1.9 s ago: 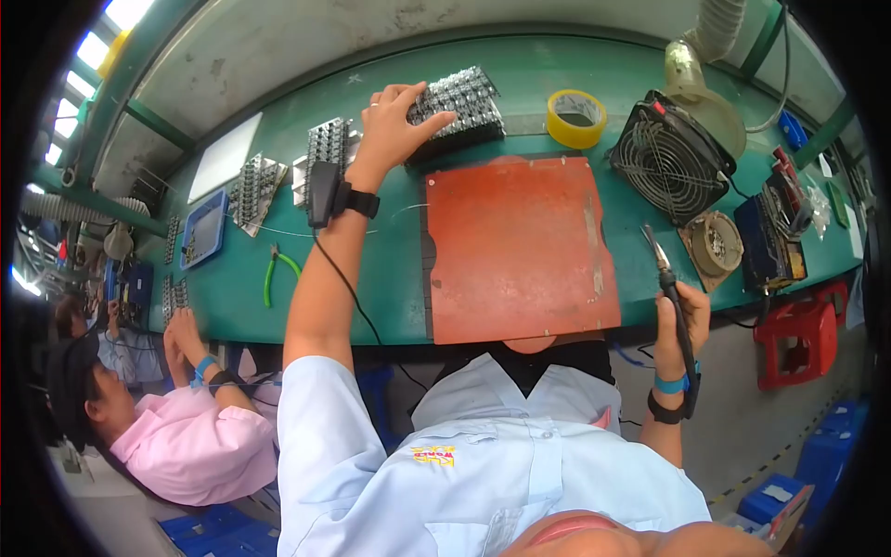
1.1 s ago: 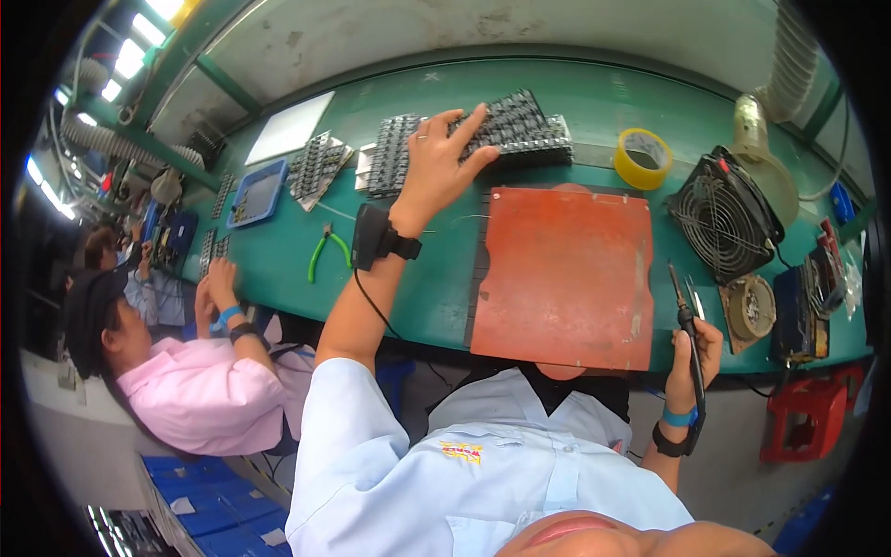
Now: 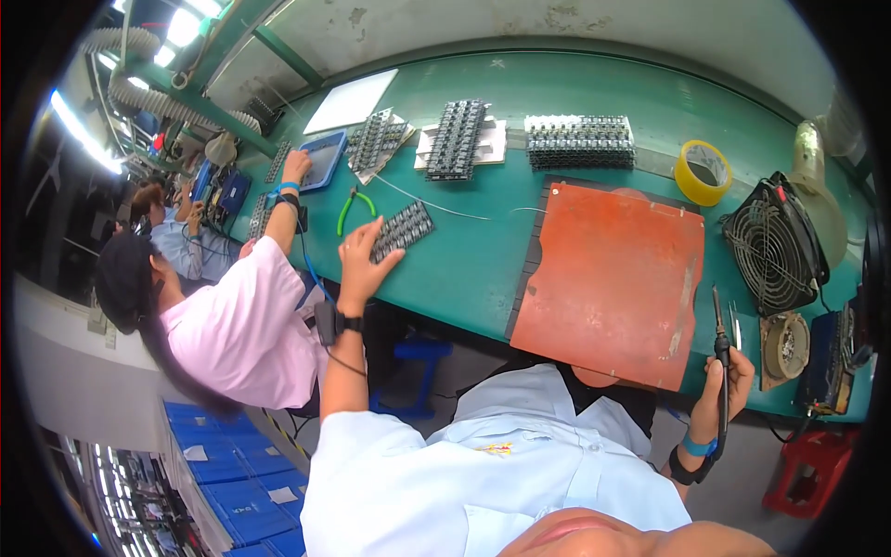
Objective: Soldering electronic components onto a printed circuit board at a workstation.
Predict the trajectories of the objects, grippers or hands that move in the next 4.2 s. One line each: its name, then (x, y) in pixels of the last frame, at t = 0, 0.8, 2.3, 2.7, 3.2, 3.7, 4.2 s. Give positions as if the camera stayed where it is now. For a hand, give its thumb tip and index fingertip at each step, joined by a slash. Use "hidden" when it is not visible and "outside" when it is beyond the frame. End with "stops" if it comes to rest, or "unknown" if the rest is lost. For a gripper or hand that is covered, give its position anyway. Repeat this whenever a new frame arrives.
black soldering iron: (723, 355) (720, 352) (772, 409) (663, 335) (657, 319) (660, 298) (662, 358)
black circuit board panel: (397, 234) (420, 247) stops
black circuit board panel: (455, 138) (463, 130) (621, 284) (609, 295) (617, 299) (619, 273) (623, 274)
thin silver solder wire: (425, 203) (425, 203) (425, 203) (425, 203) (425, 203) (510, 270) (571, 287)
left hand: (403, 258)/(385, 222) (475, 137)/(441, 131) (608, 329)/(610, 249) (570, 363)/(578, 284) (518, 209)/(519, 188) (559, 347)/(566, 338) (594, 388)/(607, 379)
right hand: (719, 363)/(731, 348) (715, 361)/(728, 347) (765, 412)/(785, 403) (625, 377)/(662, 326) (617, 374)/(651, 308) (613, 359)/(653, 287) (631, 401)/(672, 338)

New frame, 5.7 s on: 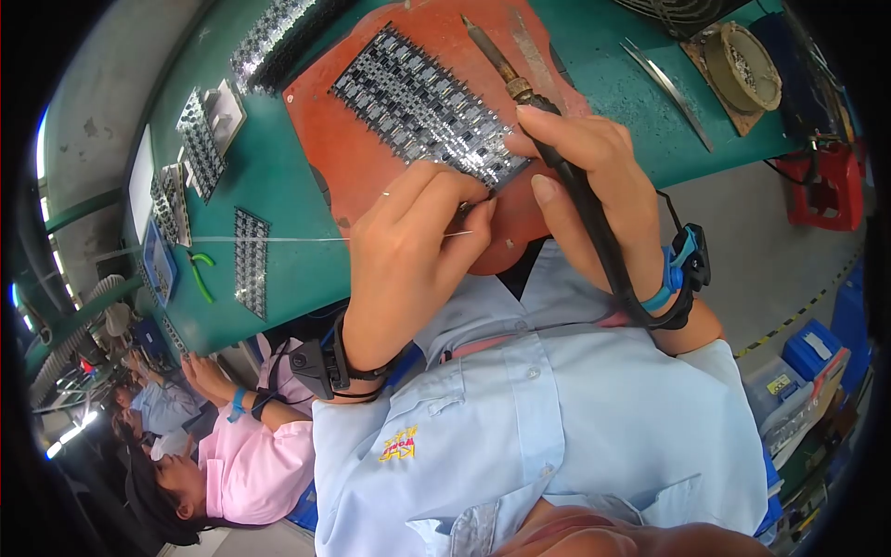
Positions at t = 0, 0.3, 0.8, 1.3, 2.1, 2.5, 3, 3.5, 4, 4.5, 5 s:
black soldering iron: (546, 123) (523, 127) (529, 134) (529, 136) (529, 136) (524, 137) (527, 137) (525, 137) (533, 134) (532, 200) (627, 251)
thin silver solder wire: (299, 240) (292, 238) (289, 246) (303, 249) (306, 241) (306, 243) (307, 243) (315, 243) (297, 244) (314, 295) (287, 267)
left hand: (481, 209)/(472, 200) (430, 210)/(434, 192) (443, 218)/(437, 200) (470, 209)/(462, 185) (461, 211)/(461, 194) (461, 208)/(463, 191) (463, 206)/(463, 191) (467, 203)/(466, 192) (452, 238)/(437, 231) (506, 274)/(502, 266) (427, 231)/(420, 219)
right hand: (547, 176)/(525, 109) (544, 176)/(506, 130) (545, 182)/(516, 140) (542, 188)/(512, 143) (539, 197)/(512, 146) (536, 197)/(511, 148) (541, 194)/(513, 150) (539, 195)/(510, 150) (547, 189)/(517, 141) (534, 274)/(517, 198) (620, 298)/(622, 241)

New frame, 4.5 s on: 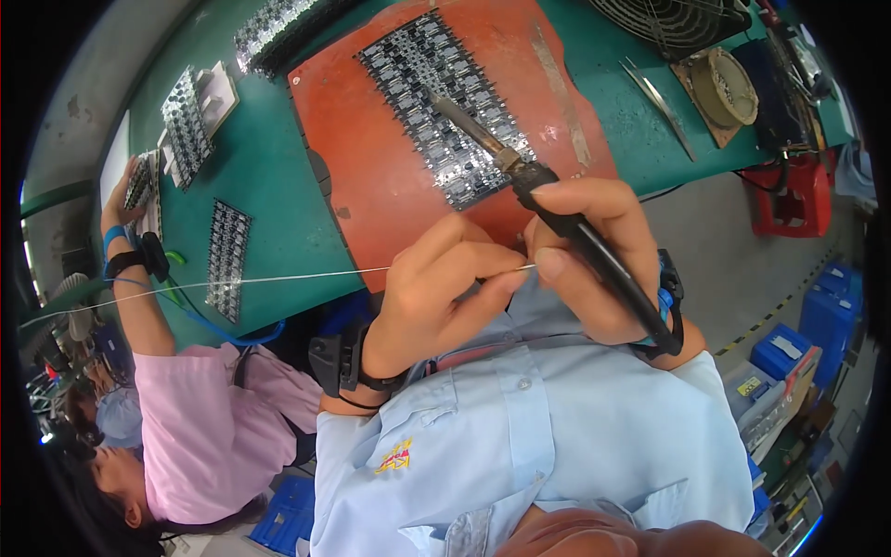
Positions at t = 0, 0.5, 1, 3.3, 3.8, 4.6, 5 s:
black soldering iron: (543, 192) (628, 243) (595, 252) (583, 261) (587, 240) (580, 242) (577, 244)
black circuit board panel: (444, 109) (444, 109) (444, 109) (461, 111) (460, 121) stops
thin silver solder wire: (320, 274) (278, 256) hidden (295, 226) (280, 228) (291, 193) (299, 163)
left hand: (508, 269)/(508, 259) (426, 226)/(423, 211) unknown
right hand: (542, 266)/(530, 189) (622, 288)/(626, 231) (599, 286)/(604, 234) (591, 295)/(595, 245) (592, 275)/(601, 228) (584, 281)/(593, 233) (583, 281)/(589, 234)

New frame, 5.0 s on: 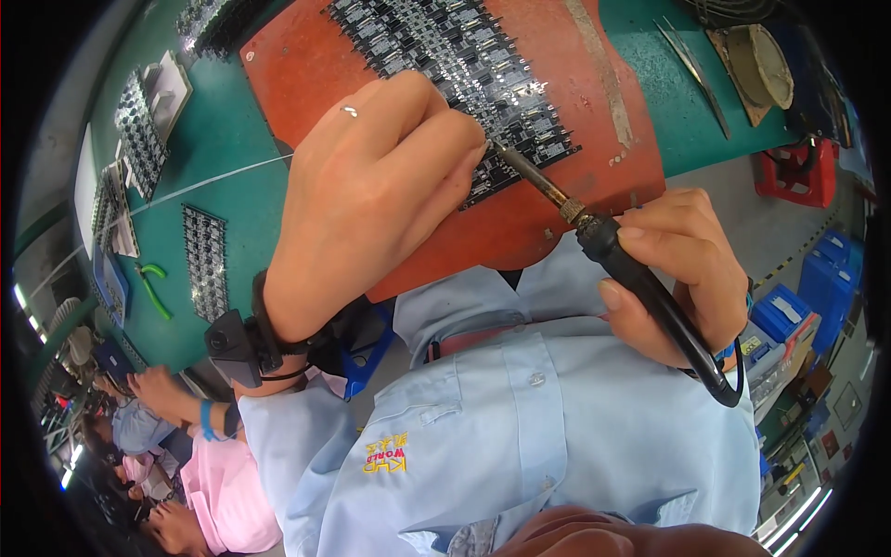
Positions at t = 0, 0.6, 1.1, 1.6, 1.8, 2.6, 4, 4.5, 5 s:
black soldering iron: (604, 242) (608, 246) (626, 224) (610, 216) (607, 219) (601, 223) (626, 197) (613, 191) (601, 185)
thin silver solder wire: (253, 166) (250, 226) (246, 236) (221, 254) (231, 218) (241, 182) (210, 226) (205, 230) (219, 203)
left hand: (445, 157)/(458, 139) (437, 198)/(443, 192) (437, 196)/(442, 193) (403, 159)/(390, 148) (425, 145)/(432, 130) (438, 137)/(449, 124) (408, 145)/(396, 133) (394, 116)/(404, 100) (420, 109)/(431, 93)
right hand: (607, 281)/(623, 238) (611, 284)/(631, 243) (626, 265)/(649, 223) (614, 261)/(631, 212) (610, 262)/(628, 216) (607, 264)/(623, 220) (628, 243)/(648, 191) unknown

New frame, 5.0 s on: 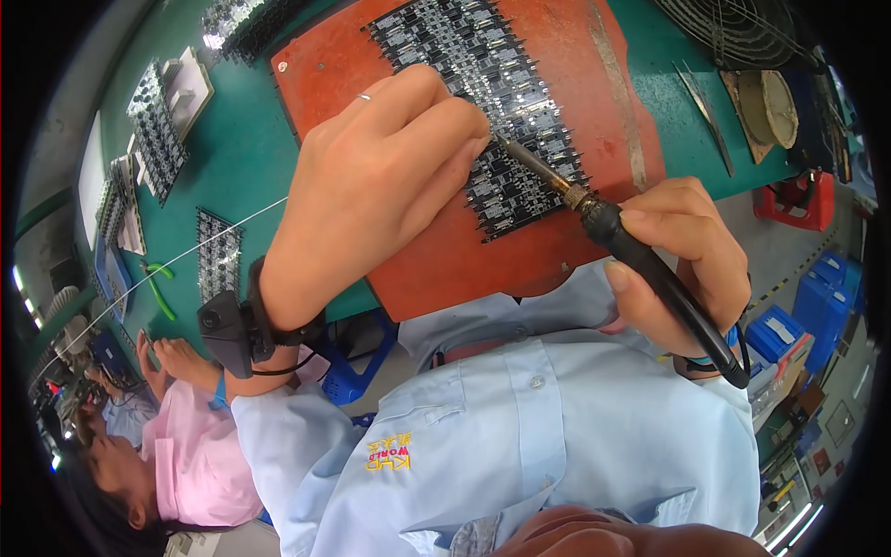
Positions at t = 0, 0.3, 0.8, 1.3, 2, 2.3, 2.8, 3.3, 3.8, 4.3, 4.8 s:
black soldering iron: (608, 227) (600, 232) (604, 234) (606, 230) (635, 216) (634, 220) (606, 272) (595, 272) (597, 277) (595, 275) (588, 282)
black circuit board panel: (480, 109) (480, 109) (482, 110) (478, 111) (480, 105) (476, 109) (478, 180) stops
thin silver solder wire: (253, 216) (260, 207) (261, 200) (262, 203) (261, 202) (253, 216) (261, 297) (259, 283) (274, 289) (275, 271) (274, 256)
left hand: (451, 140)/(464, 129) (457, 138)/(470, 127) (445, 180)/(460, 170) (439, 178)/(453, 171) (445, 180)/(453, 168) (442, 179)/(449, 170) (437, 235)/(430, 232) (426, 195)/(420, 189) (451, 202)/(459, 197) (456, 205)/(483, 176) (435, 204)/(480, 186)
right hand: (607, 266)/(626, 224) (603, 267)/(619, 228) (611, 269)/(630, 232) (615, 271)/(631, 218) (628, 261)/(658, 210) (633, 261)/(659, 216) (608, 302)/(628, 266) (599, 308)/(615, 264) (596, 308)/(610, 278) (597, 307)/(612, 276) (591, 310)/(605, 283)

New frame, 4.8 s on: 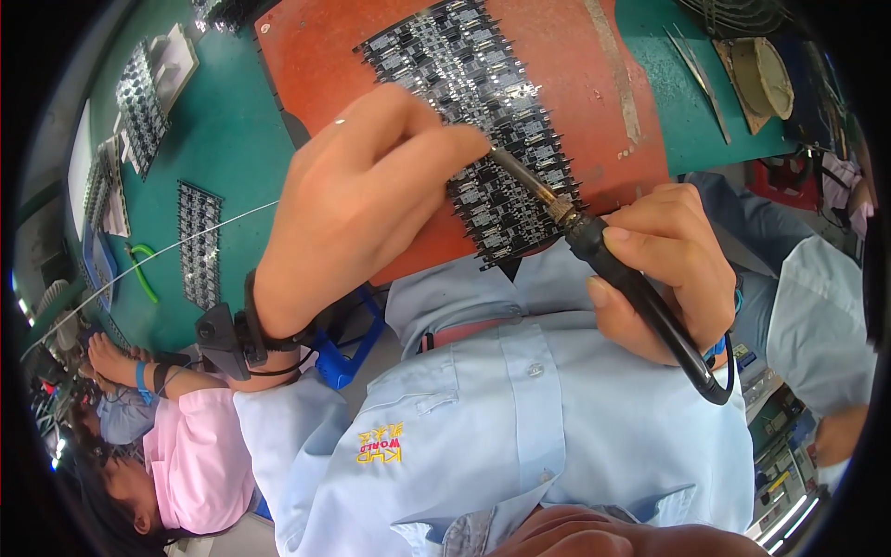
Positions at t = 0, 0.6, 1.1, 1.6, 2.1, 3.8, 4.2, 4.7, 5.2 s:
black soldering iron: (592, 242) (593, 243) (590, 245) (602, 243) (613, 242) (587, 223) (581, 227) (582, 227) (589, 222)
thin silver solder wire: (242, 216) (239, 228) (237, 230) (236, 234) (236, 235) (234, 186) stops
left hand: (419, 162)/(468, 137) (408, 203)/(463, 162) (396, 183)/(465, 147) (400, 186)/(466, 149) (402, 191)/(468, 150) (424, 132)/(426, 128) (428, 142)/(426, 130) (412, 182)/(421, 176) (417, 175)/(419, 177)
right hand: (595, 277)/(612, 238) (598, 273)/(615, 238) (598, 275)/(617, 241) (602, 277)/(622, 241) (609, 276)/(636, 238) (593, 265)/(610, 220) (592, 264)/(605, 226) (595, 263)/(608, 226) (597, 260)/(616, 219)

